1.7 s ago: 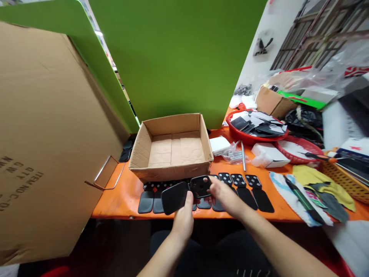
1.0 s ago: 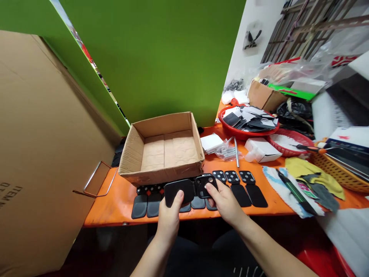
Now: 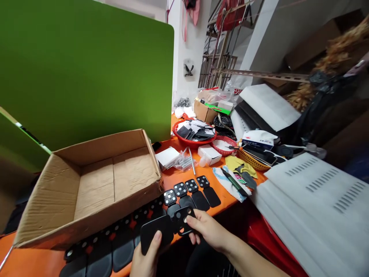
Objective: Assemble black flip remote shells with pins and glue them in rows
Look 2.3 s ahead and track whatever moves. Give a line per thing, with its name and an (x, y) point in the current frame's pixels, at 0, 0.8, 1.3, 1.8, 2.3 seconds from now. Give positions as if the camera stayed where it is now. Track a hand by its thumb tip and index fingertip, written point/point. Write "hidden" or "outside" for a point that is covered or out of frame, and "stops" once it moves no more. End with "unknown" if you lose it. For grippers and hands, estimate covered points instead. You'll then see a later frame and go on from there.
black hinged flip shell: (167, 228) (146, 231) (148, 233) (148, 231) (151, 225)
left hand: (162, 232)/(163, 231) (127, 241)/(132, 235) (125, 242)/(133, 235) (124, 245)/(133, 238) (133, 241)/(136, 244)
right hand: (184, 217)/(184, 227) (164, 219)/(164, 211) (165, 214)/(167, 222) (168, 211)/(169, 217) (167, 216)/(170, 220)

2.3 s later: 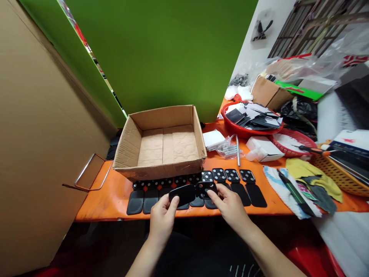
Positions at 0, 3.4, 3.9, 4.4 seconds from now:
open shallow cardboard box: (161, 144) outside outside hidden
right hand: (209, 191)/(209, 195) outside outside (224, 250)/(215, 233)

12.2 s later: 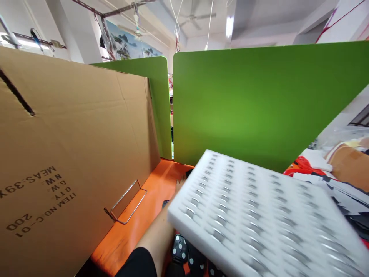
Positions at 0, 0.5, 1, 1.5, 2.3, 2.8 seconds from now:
white foam tray of metal parts: hidden (185, 186) (178, 181) (177, 183) (299, 259) (299, 259)

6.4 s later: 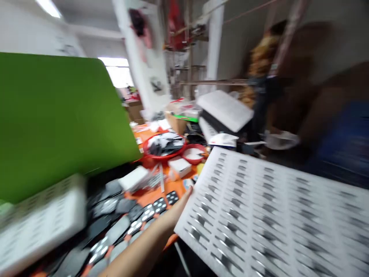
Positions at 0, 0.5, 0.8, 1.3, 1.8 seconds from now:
stack of white foam trays: (277, 223) (83, 233) outside outside (4, 225)
left hand: (191, 188)/(209, 198) outside outside outside outside

